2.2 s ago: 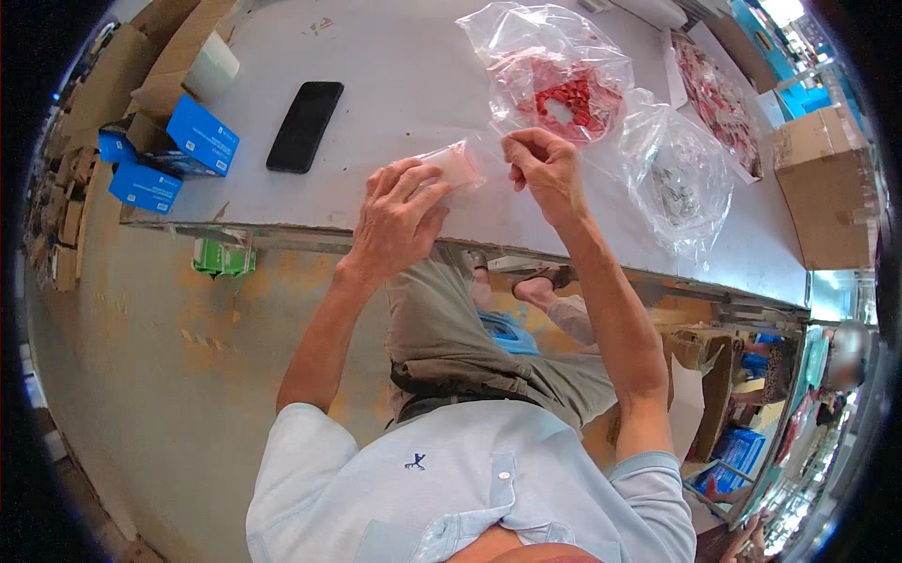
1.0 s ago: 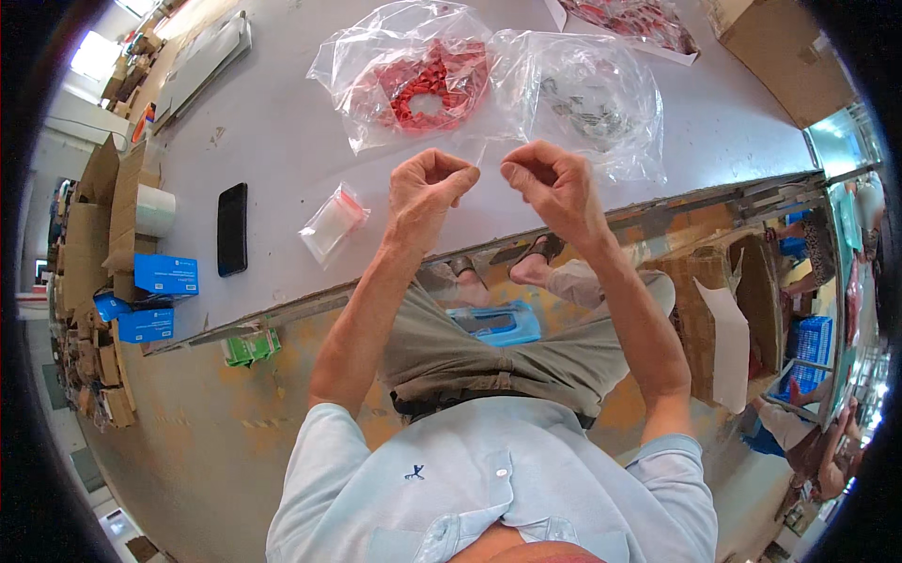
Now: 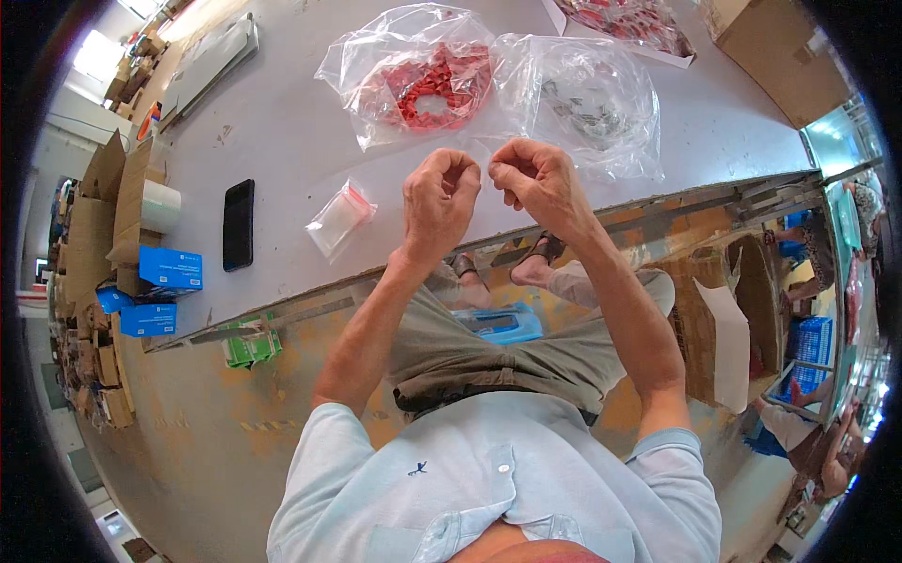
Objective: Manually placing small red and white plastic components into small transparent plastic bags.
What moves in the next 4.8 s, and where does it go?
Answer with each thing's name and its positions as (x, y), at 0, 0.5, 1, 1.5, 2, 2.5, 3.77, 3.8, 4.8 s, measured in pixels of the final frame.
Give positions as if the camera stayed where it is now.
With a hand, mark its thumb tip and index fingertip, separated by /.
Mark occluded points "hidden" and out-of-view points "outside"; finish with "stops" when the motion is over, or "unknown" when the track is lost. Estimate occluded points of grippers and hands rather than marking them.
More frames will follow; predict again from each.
small clear zip bag: (485, 163) (485, 171) (483, 173) (486, 171) (488, 172) (494, 176) (493, 173) (493, 173) (507, 174)
left hand: (474, 172)/(471, 169) (482, 186)/(477, 175) (478, 184)/(477, 184) (478, 179)/(478, 182) (481, 176)/(480, 181) (482, 181)/(483, 177) (476, 176)/(473, 171) (476, 176)/(473, 169) (498, 191)/(499, 182)
right hand: (494, 167)/(491, 172) (493, 174)/(488, 182) (488, 179)/(489, 184) (492, 175)/(490, 189) (497, 172)/(495, 183) (501, 175)/(504, 180) (507, 179)/(513, 190) (507, 177)/(513, 189) (516, 172)/(519, 185)

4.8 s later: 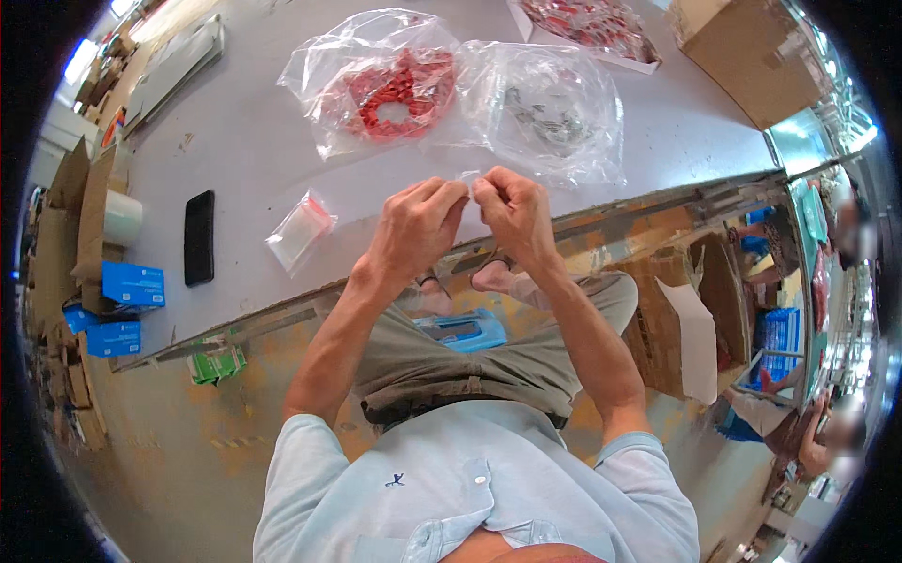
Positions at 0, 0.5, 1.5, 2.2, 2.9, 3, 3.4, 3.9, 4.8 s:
small clear zip bag: (471, 183) (477, 168) (481, 129) (465, 129) (464, 132) (461, 129) (437, 118) (477, 136) (451, 121)
left hand: (462, 201)/(463, 191) (463, 184)/(463, 176) (468, 145)/(470, 135) (455, 152)/(461, 140) (453, 135)/(457, 132) (446, 125)/(451, 122) (415, 111)/(420, 107) (465, 148)/(467, 143) (452, 149)/(451, 142)
right hand: (481, 181)/(483, 194) (495, 172)/(492, 187) (549, 114)/(552, 113) (482, 130)/(481, 128) (497, 94)/(499, 88) (541, 87)/(552, 66) unknown

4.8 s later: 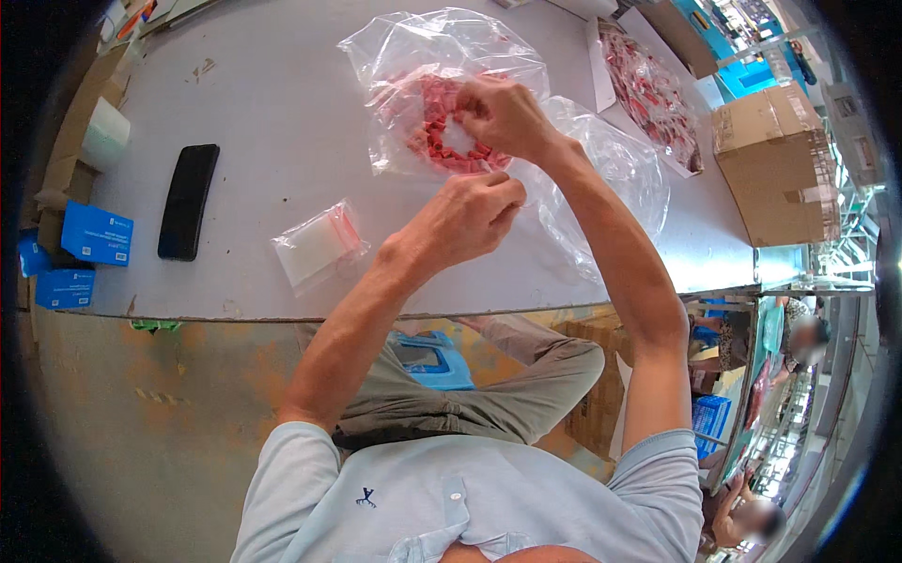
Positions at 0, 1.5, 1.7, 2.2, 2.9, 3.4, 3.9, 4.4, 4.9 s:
small clear zip bag: (523, 182) (526, 184) (525, 179) (529, 182) (532, 206) (528, 200) (524, 206) (520, 211) (531, 208)
small red plastic pieces: hidden hidden hidden (539, 176) (530, 214) (526, 207) (511, 218) (506, 223) (522, 213)
left hand: (512, 210)/(516, 204) (516, 206)/(519, 201) (512, 201)/(514, 196) (518, 191)/(521, 187) (521, 201)/(524, 189) (524, 185)/(523, 179) (525, 196)/(524, 188) (525, 199)/(526, 195) (521, 191)/(523, 184)
right hand: (471, 116)/(461, 104) (465, 120)/(461, 108) (469, 112)/(465, 102) (544, 174)/(548, 173) (553, 194)/(546, 189) (557, 190)/(549, 191) (550, 194)/(541, 193) (541, 199)/(534, 196) (552, 199)/(547, 196)

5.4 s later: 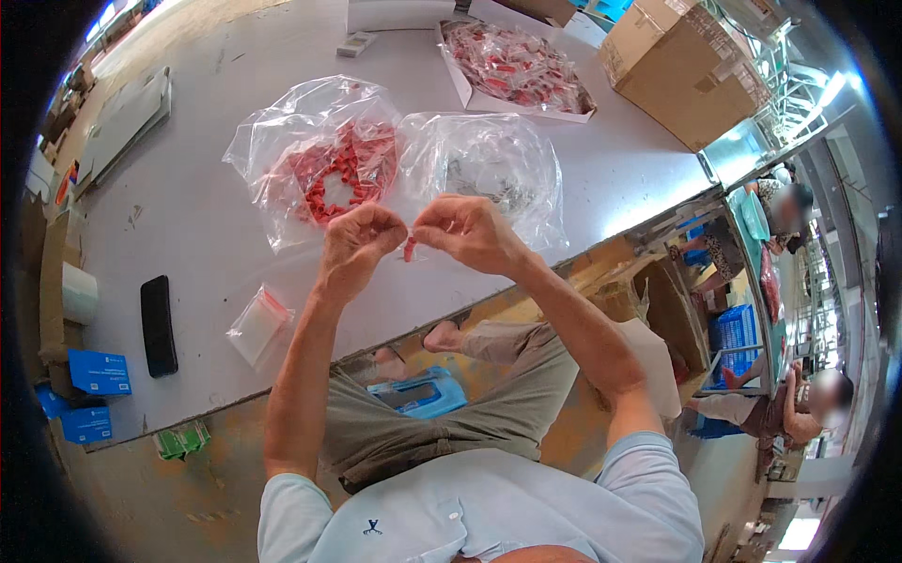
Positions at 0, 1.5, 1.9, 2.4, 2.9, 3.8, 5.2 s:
small clear zip bag: hidden hidden (283, 305) (295, 290) (300, 286) (386, 290) (407, 291)
left hand: (399, 233)/(400, 229) (287, 354)/(276, 347) (288, 348)/(276, 335) (286, 348)/(274, 327) (293, 348)/(276, 321) (376, 298)/(375, 288) (402, 292)/(400, 292)
right hand: (421, 234)/(419, 232) (300, 288)/(290, 284) (282, 299)/(290, 290) (294, 282)/(294, 281) (296, 275)/(298, 276) (393, 284)/(391, 279) (413, 285)/(411, 286)

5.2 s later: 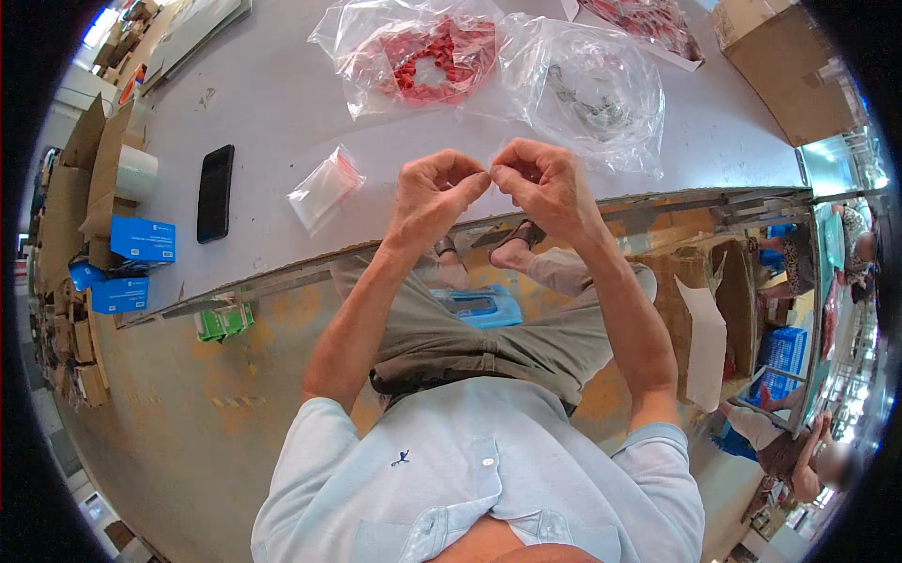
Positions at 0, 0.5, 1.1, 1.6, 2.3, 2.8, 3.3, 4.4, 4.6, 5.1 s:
small clear zip bag: (490, 176) (489, 175) (496, 178) (504, 164) (510, 153) (526, 129) (528, 127) (535, 135) stops
large clear bag of grey parts: (586, 93) (586, 93) (586, 93) (586, 93) (586, 93) (586, 93) (586, 59) (576, 82) stops
left hand: (485, 177)/(483, 177) (483, 171)/(477, 173) (480, 168)/(475, 172) (487, 172)/(491, 166) (499, 167)/(501, 157) (509, 142)/(514, 134) (511, 141)/(516, 133) (518, 146)/(525, 139) stops
right hand: (499, 169)/(496, 172) (497, 168)/(495, 176) (506, 175)/(508, 181) (517, 167)/(516, 181) (601, 125)/(593, 121) (592, 123)/(592, 110) (626, 75)/(627, 73) (586, 73)/(581, 68) (560, 70)/(568, 69) (585, 76)/(578, 75)

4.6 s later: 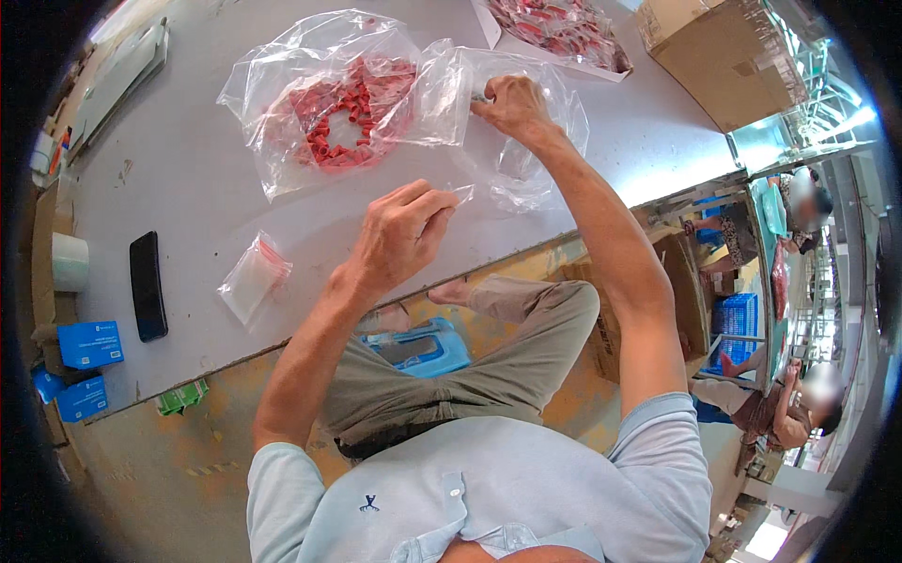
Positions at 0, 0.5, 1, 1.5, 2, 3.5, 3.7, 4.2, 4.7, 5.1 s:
small clear zip bag: (461, 194) (460, 193) (462, 195) (459, 191) (444, 178) (449, 190) (453, 186) (446, 179) (443, 174) (435, 171)
small grey part: hidden hidden hidden hidden (490, 129) (456, 193) hidden hidden hidden hidden
left hand: (445, 209)/(451, 201) (444, 209)/(450, 201) (444, 211)/(450, 202) (444, 208)/(449, 199) (431, 196)/(436, 188) (440, 217)/(447, 203) (441, 206)/(445, 193) (431, 193)/(437, 184) (425, 188)/(432, 178) (425, 186)/(431, 177)
right hand: (481, 104)/(489, 100) (508, 108)/(500, 106) (507, 115)/(499, 108) (493, 115)/(494, 111) (495, 126)/(491, 131) (458, 184)/(461, 179) (480, 152)/(480, 155) (509, 114)/(499, 109) (479, 105)/(482, 101) (472, 155)/(474, 151)

